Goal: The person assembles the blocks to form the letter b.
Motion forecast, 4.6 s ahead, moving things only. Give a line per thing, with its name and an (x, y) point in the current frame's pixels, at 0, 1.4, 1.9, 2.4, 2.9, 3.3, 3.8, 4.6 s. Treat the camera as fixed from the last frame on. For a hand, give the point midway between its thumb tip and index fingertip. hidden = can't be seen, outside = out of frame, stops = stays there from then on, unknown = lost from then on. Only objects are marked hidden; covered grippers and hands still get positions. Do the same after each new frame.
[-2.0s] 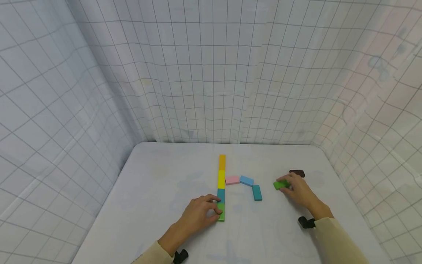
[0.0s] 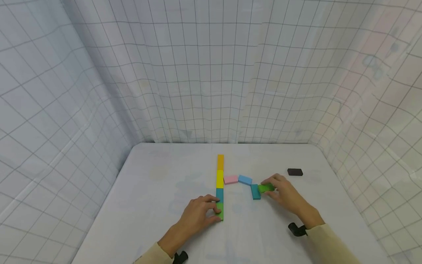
green block: (266, 188) (240, 206) (235, 212) stops
right hand: (257, 190) (231, 209) (225, 213) (222, 214) (222, 215) (222, 215) (224, 214) (231, 211)

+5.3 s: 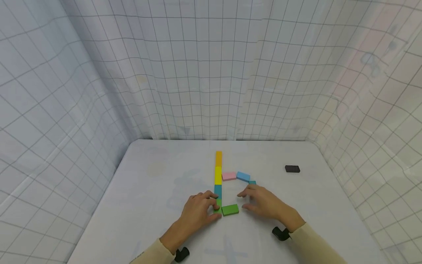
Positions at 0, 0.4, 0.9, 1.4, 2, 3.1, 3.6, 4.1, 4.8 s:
dark brown block: (292, 169) (292, 169) (292, 169) (292, 169) (291, 169) (284, 173) (281, 173) (273, 179) (259, 190)
right hand: (234, 202) (250, 187) (267, 175) (279, 171) (280, 170) (273, 175) (270, 176) (263, 182) (249, 192)

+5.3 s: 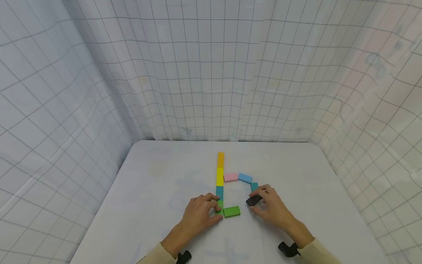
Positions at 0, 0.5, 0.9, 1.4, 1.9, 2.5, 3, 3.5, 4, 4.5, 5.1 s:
dark brown block: (254, 199) (250, 205) stops
right hand: (244, 202) (239, 208) (239, 209) (241, 208) (240, 206) (249, 192) (247, 192) (245, 193) (243, 184) (243, 185) (238, 177)

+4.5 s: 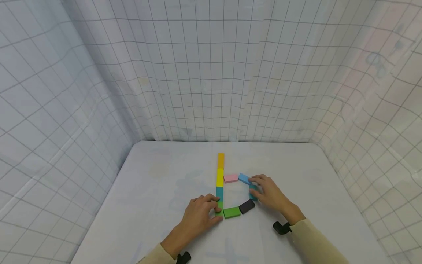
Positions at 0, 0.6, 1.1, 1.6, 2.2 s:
right hand: (243, 185) (238, 177) stops

